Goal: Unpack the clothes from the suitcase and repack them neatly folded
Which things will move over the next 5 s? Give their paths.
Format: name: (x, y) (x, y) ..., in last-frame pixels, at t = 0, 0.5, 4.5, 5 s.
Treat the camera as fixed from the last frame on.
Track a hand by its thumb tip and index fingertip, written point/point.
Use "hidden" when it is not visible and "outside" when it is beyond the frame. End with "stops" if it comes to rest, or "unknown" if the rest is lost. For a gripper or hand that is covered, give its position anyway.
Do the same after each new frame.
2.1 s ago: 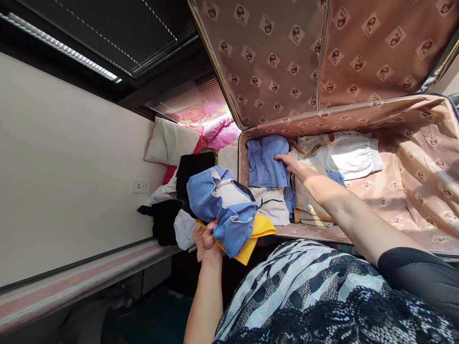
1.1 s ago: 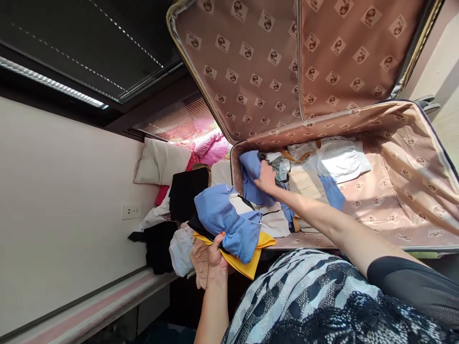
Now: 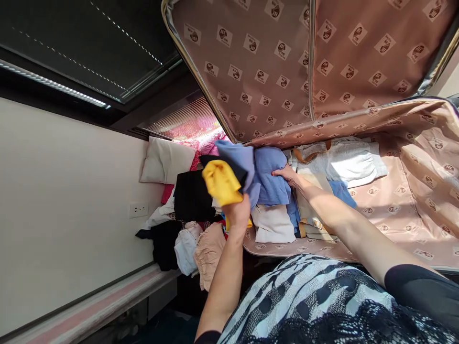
yellow, black and blue clothes bundle: (227, 176) (261, 168) (186, 207) (186, 207)
periwinkle blue garment: (271, 183) (285, 194) (210, 202) (210, 202)
beige and blue folded clothes: (321, 199) (321, 199) (398, 207) (401, 207)
pale pinkish-white folded garment: (273, 224) (273, 224) (278, 210) (278, 215)
left hand: (244, 192)/(235, 186) (272, 183)/(262, 169) (275, 203)/(265, 183) (281, 202)/(272, 188)

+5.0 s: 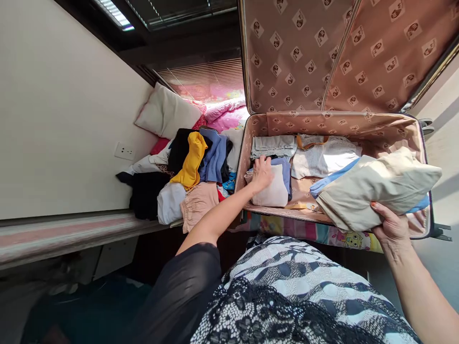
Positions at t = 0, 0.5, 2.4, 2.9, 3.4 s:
beige and blue folded clothes: (368, 185) (369, 187) (198, 183) (195, 182) (193, 184)
pale pinkish-white folded garment: (268, 186) (262, 182) (164, 208) stops
blue folded garment: (284, 172) (284, 172) (284, 172) (285, 162) (286, 151)
left hand: (274, 176)/(269, 163) (273, 187)/(267, 175) (173, 206)/(169, 202) (186, 208)/(186, 205) (179, 211)/(181, 207)

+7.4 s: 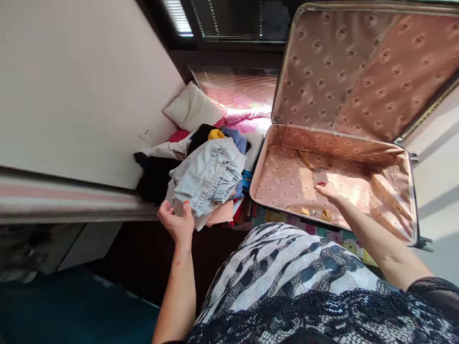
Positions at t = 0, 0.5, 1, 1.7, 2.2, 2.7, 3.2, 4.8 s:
tan suitcase strap with buckle: (316, 213) (321, 208) (326, 203) (306, 205) (295, 203) (312, 199) (322, 222) (312, 216)
left hand: (188, 201)/(170, 197) (265, 223)/(265, 220) (281, 229)/(282, 227) (302, 228)/(303, 225) (290, 238)/(290, 235) (297, 230)/(299, 227) (309, 226)/(310, 227) (315, 222)/(310, 224)

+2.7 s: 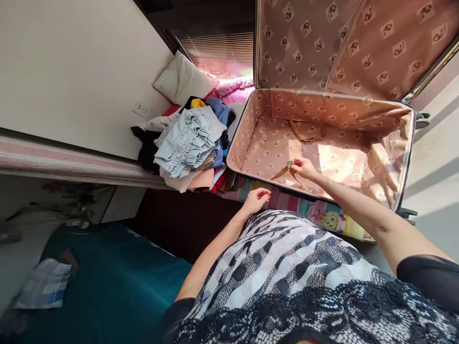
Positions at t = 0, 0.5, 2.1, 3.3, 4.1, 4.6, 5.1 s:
tan suitcase strap with buckle: (289, 169) (290, 190) (286, 185) stops
tan suitcase strap with buckle: (306, 138) (306, 138) (306, 138) (302, 138) (320, 101) stops
left hand: (268, 197)/(271, 195) (281, 195)/(283, 196) (289, 191)/(283, 192) (254, 196)/(253, 198) (248, 188)/(248, 188) stops
right hand: (288, 167)/(291, 170) (295, 192)/(294, 196) (291, 191)/(289, 194) (300, 146)/(300, 145) (326, 86)/(328, 84) (319, 86)/(323, 91) unknown

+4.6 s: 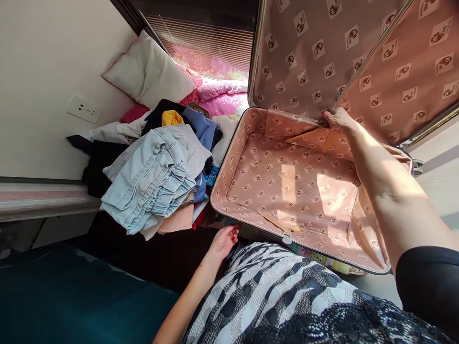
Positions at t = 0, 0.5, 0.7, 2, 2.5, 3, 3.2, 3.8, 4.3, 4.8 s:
left hand: (238, 223)/(236, 226) (236, 227)/(237, 227) (238, 226)/(237, 227) (240, 225)/(237, 226) (240, 226)/(237, 228) (240, 224)/(240, 225) (239, 225)/(239, 226) (209, 233)/(211, 227) (144, 205)/(128, 176) (145, 219)/(143, 188)

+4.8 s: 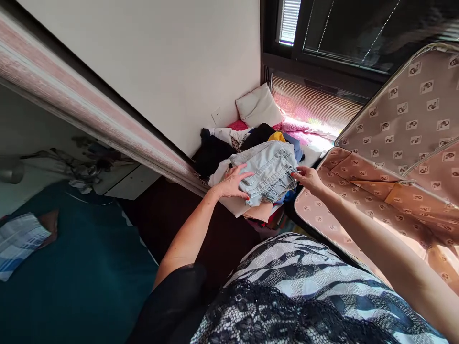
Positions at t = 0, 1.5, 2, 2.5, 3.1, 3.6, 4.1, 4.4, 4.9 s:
light blue denim shorts: (268, 172) (266, 170) (264, 170) (267, 172) (318, 171) (341, 214) (314, 211) (318, 213) (318, 212)
left hand: (245, 198)/(253, 175) (247, 179)/(248, 178) unknown
right hand: (287, 172)/(292, 171) (278, 182)/(271, 155) (277, 152)/(276, 154) (279, 159)/(281, 147) unknown

